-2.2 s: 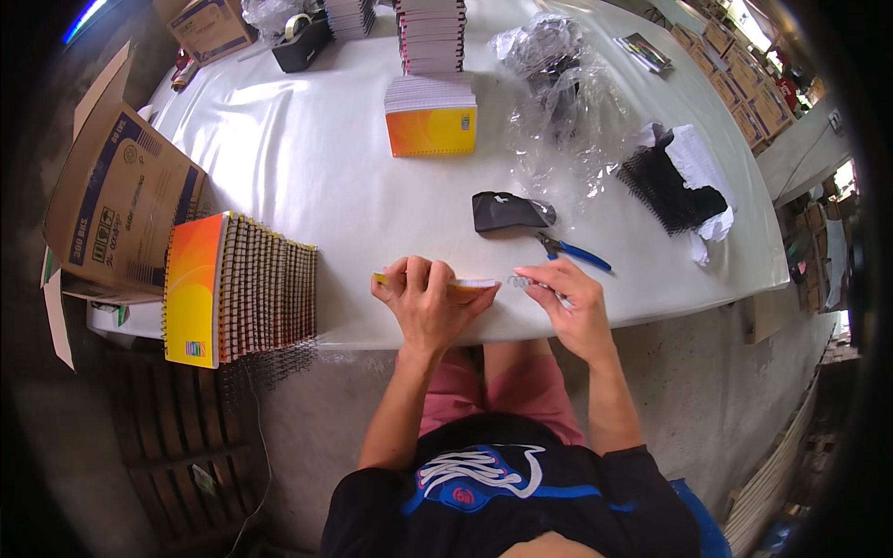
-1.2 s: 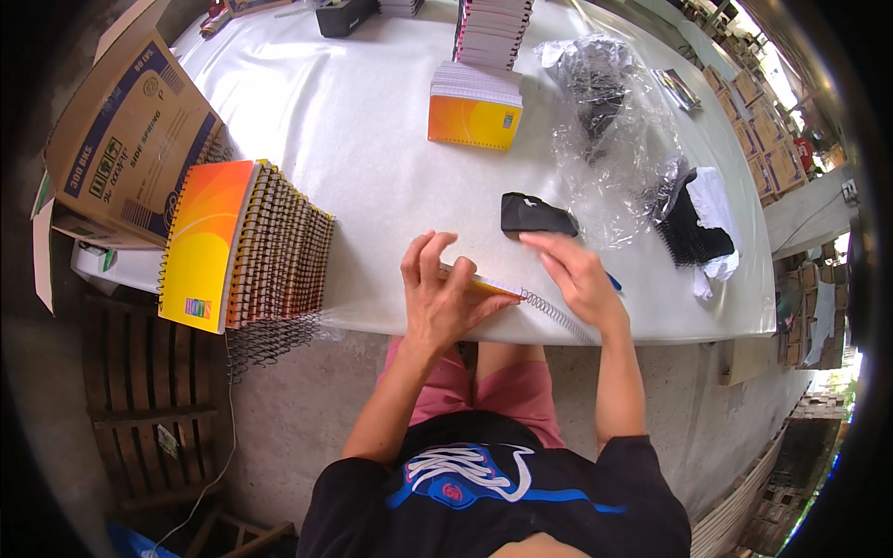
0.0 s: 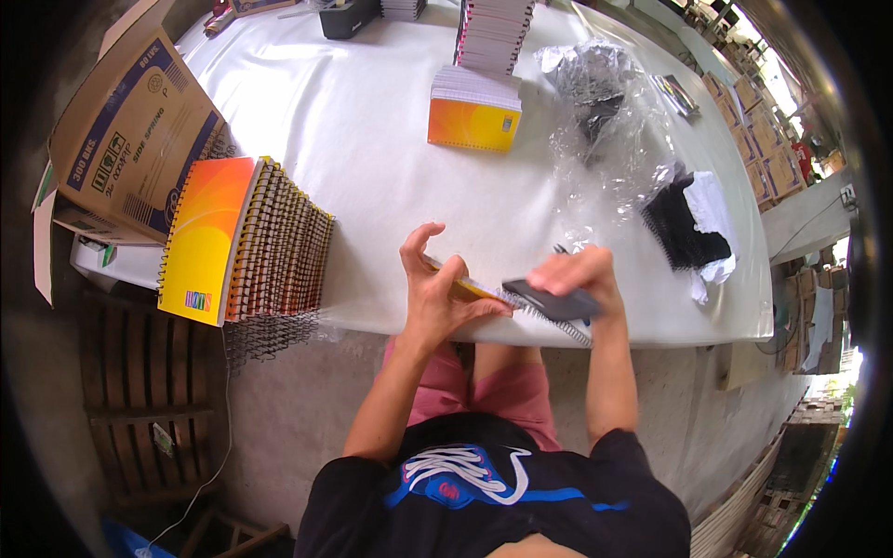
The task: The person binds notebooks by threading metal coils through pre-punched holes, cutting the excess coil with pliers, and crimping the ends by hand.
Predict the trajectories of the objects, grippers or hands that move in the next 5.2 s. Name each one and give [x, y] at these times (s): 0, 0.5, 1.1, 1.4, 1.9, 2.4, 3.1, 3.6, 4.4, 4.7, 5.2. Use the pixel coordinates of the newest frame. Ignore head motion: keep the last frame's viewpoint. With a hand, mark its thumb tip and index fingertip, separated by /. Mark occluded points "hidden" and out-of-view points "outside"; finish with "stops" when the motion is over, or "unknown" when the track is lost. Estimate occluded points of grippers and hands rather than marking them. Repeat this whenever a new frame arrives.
yellow-orange notebook: [467, 283] [464, 281] [471, 276] [471, 275] [469, 281] [467, 283] [478, 288] [498, 302] [503, 262] [500, 240] [494, 233]
metal spiral coil: [558, 322] [555, 340] [530, 293] [531, 298] [531, 306] [532, 314] [513, 301] [518, 306] [519, 255] [513, 235] [509, 229]
black rubber pad: [550, 299] [536, 310] [490, 245] [490, 245] [490, 245] [510, 286] [482, 267] [476, 283] [475, 214] stops
blue-handled cutting pliers: [562, 251] [562, 251] [562, 251] [562, 251] [562, 251] [562, 251] [562, 251] [562, 251] [619, 289] [532, 311] [523, 325]
left hand: [506, 313]/[454, 281] [505, 306]/[458, 279] [490, 282]/[457, 262] [480, 280]/[457, 260] [486, 293]/[456, 265] [497, 304]/[459, 277] [494, 301]/[436, 258] [492, 304]/[436, 256] [480, 276]/[469, 258] [470, 269]/[464, 249] [472, 273]/[464, 267]
right hand: [549, 306]/[547, 296] [531, 289]/[527, 279] [501, 288]/[509, 274] [497, 286]/[507, 275] [509, 281]/[505, 266] [524, 293]/[514, 277] [506, 280]/[493, 263] [488, 270]/[471, 256] [613, 305]/[626, 274] [511, 350]/[515, 301] [505, 355]/[502, 305]

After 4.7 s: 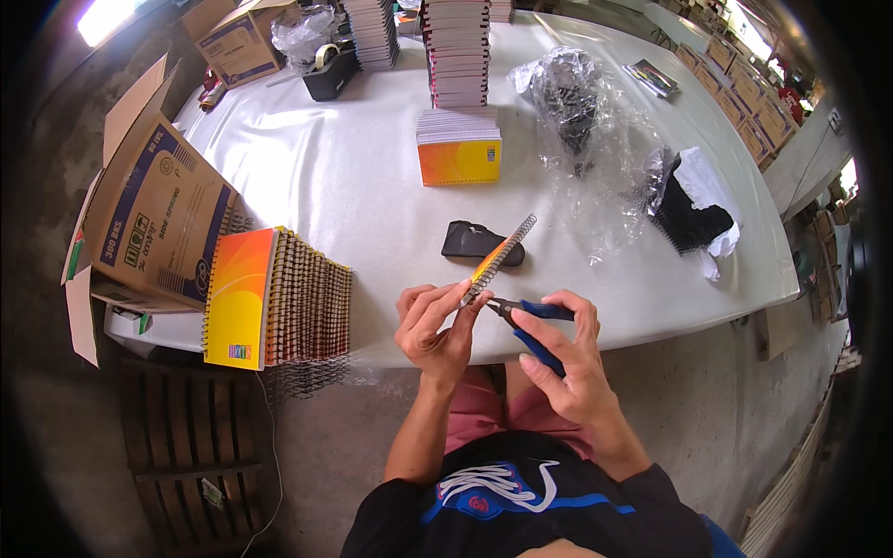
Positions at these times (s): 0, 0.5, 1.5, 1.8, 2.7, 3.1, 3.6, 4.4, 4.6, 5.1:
yellow-orange notebook: [487, 265] [479, 260] [415, 267] [320, 215] [261, 272] [218, 347] [234, 301] [238, 293] stops
metal spiral coil: [500, 258] [495, 253] [381, 258] [331, 261] [306, 284] [257, 327] [277, 298] [268, 296] stops
blue-handled cutting pliers: [530, 322] [523, 336] [606, 294] stops
left hand: [477, 295]/[465, 278] [479, 298]/[468, 294] [246, 449]/[199, 440] [226, 335]/[213, 311] [215, 338]/[226, 318] [215, 385]/[183, 327] [220, 365]/[208, 319] [395, 525]/[369, 510] [472, 226]/[406, 184] [453, 175]/[405, 133]
right hand: [523, 361]/[517, 316] [517, 367]/[506, 322] [460, 211]/[457, 138] [222, 144]/[206, 136] [203, 242]/[168, 258] [172, 345]/[148, 330] [273, 194]/[259, 206] [486, 163]/[505, 135] [487, 168]/[521, 125] [466, 178]/[499, 111]

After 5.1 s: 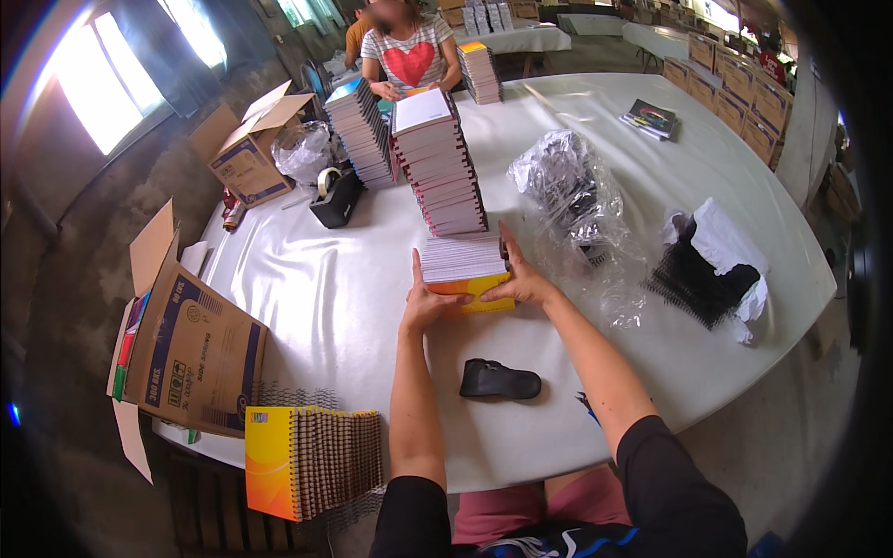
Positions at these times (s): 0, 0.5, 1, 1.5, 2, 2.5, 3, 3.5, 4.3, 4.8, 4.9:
black rubber pad: [500, 381] [500, 381] [500, 381] [617, 328] stops
blue-handled cutting pliers: [587, 405] [587, 405] [587, 405] [587, 405] [587, 405] [595, 396] [607, 422] stops
stack of unbound yellow notebooks: [466, 273] [463, 272] [423, 343] [501, 353] [484, 354] [500, 357] [504, 362] [485, 350] [518, 410] [503, 352] [477, 305]
left hand: [468, 298]/[417, 256] [466, 312]/[394, 241] [387, 388]/[394, 346] [476, 366]/[487, 326] [471, 353]/[462, 311] [477, 342]/[476, 312] [475, 350]/[478, 317] [461, 351]/[445, 340] [516, 455]/[437, 378] [501, 392]/[414, 324] [481, 346]/[400, 278]
right hand: [480, 299]/[502, 219] [482, 313]/[550, 208] [483, 376]/[500, 292] [585, 342]/[575, 328] [577, 377]/[574, 351] [584, 409]/[596, 377] [558, 314]/[550, 284] [515, 320]/[506, 330] [553, 429]/[542, 334] [534, 387]/[553, 268] [509, 336]/[521, 221]

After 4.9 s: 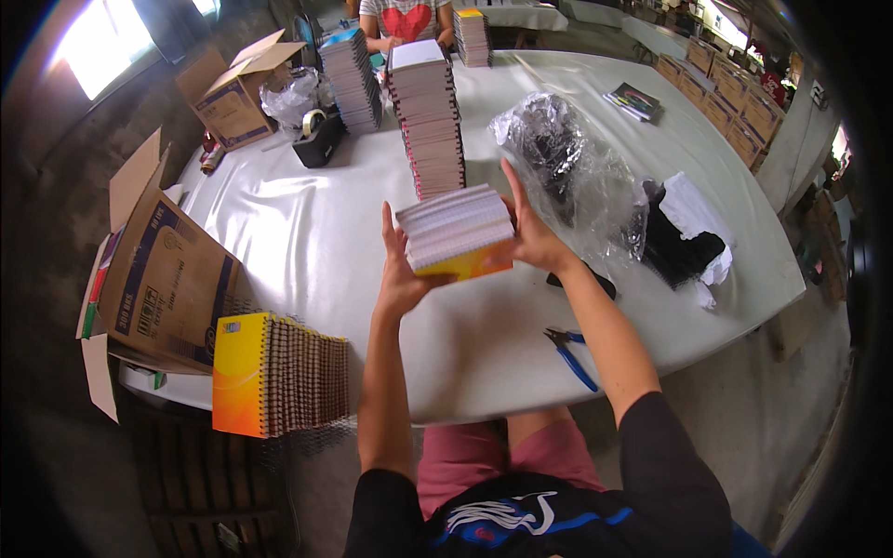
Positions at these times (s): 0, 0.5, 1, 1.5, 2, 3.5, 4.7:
stack of unbound yellow notebooks: [456, 234] [444, 217] [453, 210] stops
yellow-orange notebook: hidden hidden [477, 242] [475, 242] [473, 246] [454, 360] [456, 354]
metal spiral coil: hidden hidden hidden hidden [741, 217] [548, 355] [522, 350]
left hand: [456, 278]/[384, 204] [443, 251]/[453, 206] [456, 246]/[468, 211] [456, 251]/[463, 215] [453, 252]/[465, 222] [502, 350]/[468, 340] [501, 354]/[469, 344]
right hand: [485, 267]/[505, 161] [481, 262]/[484, 186] [657, 266]/[664, 246] [684, 237]/[683, 222] [735, 217]/[740, 208] [543, 360]/[535, 342] [516, 356]/[504, 350]

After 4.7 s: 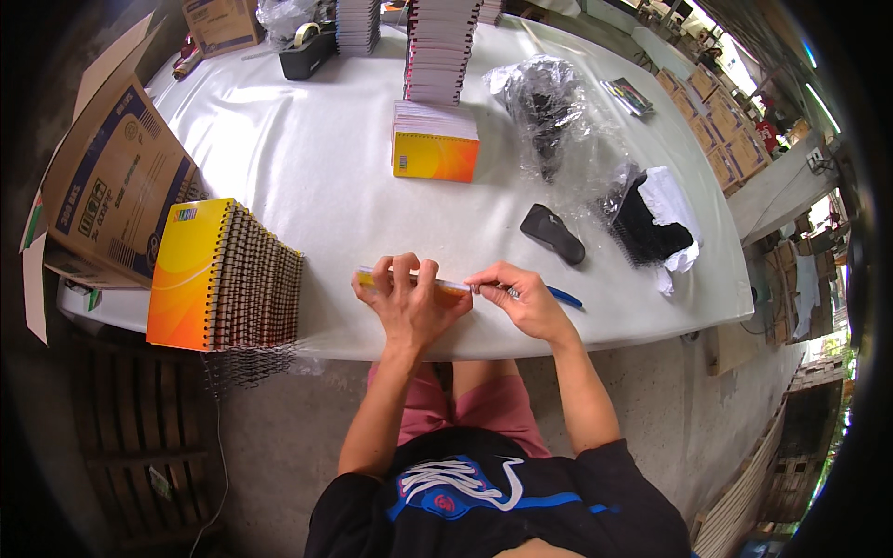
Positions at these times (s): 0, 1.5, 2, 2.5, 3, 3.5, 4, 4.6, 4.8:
black rubber pad: [553, 233] [551, 232] [526, 244] [585, 210] [573, 290] [476, 307] [483, 287] [436, 273] [431, 276]
yellow-orange notebook: [416, 286] [437, 292] [431, 296] [436, 297] [429, 295] [429, 293] [444, 309] [450, 305] [451, 306]
metal spiral coil: [488, 289] [501, 305] [508, 320] [517, 314] [513, 321] [515, 335] [485, 319] [464, 304] [463, 304]
left hand: [462, 293]/[432, 276] [458, 305]/[418, 280] [462, 314]/[416, 289] [463, 313]/[423, 289] [467, 309]/[424, 277] [474, 317]/[430, 285] [471, 321]/[422, 275] [470, 314]/[408, 262] [470, 314]/[407, 261]
right hand: [482, 294]/[470, 286] [533, 260]/[528, 237] [532, 268]/[529, 244] [589, 229]/[590, 215] [574, 290]/[569, 276] [495, 310]/[484, 294] [493, 298]/[479, 277] [472, 282]/[449, 264] [462, 286]/[442, 271]

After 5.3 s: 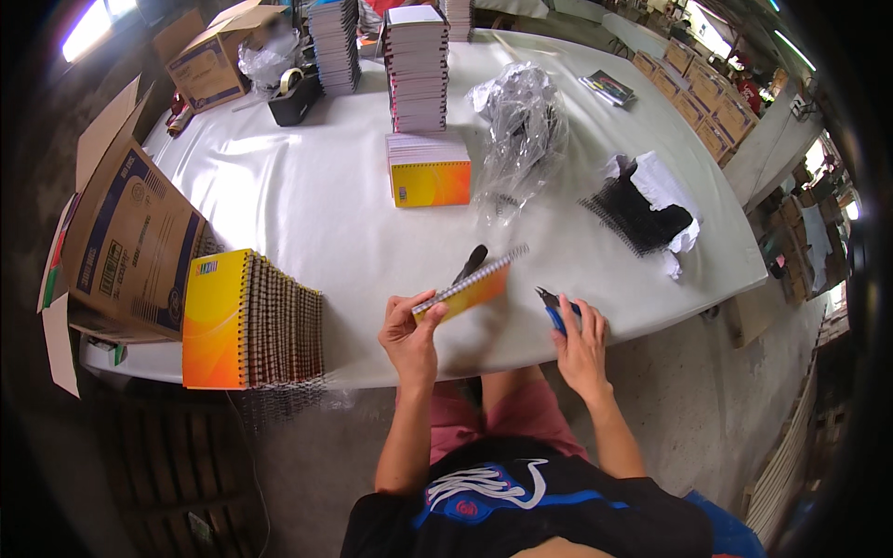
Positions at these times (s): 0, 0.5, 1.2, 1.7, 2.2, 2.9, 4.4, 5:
blue-handled cutting pliers: [558, 310] [502, 335] [552, 317] [583, 306] stops
yellow-orange notebook: [465, 294] [466, 279] [466, 294] [452, 345] [208, 328] stops
metal spiral coil: [472, 279] [477, 273] [470, 264] [455, 313] [245, 330] [236, 321] stops
clear plastic bag: [520, 137] [520, 137] [520, 137] [520, 137] [520, 137] [520, 137] [543, 128] [556, 136]
left hand: [443, 302]/[432, 290] [461, 310]/[449, 288] [407, 296]/[394, 278] [373, 380]/[339, 371] [175, 376]/[174, 340] [249, 555]/[215, 520] [429, 192]/[431, 169] [427, 198]/[441, 174]
right hand: [556, 331]/[566, 298] [492, 363]/[486, 327] [544, 336]/[547, 303] [521, 317]/[517, 255] [221, 250]/[228, 232] [398, 226]/[401, 192] [586, 200]/[582, 178] [619, 251]/[617, 234]

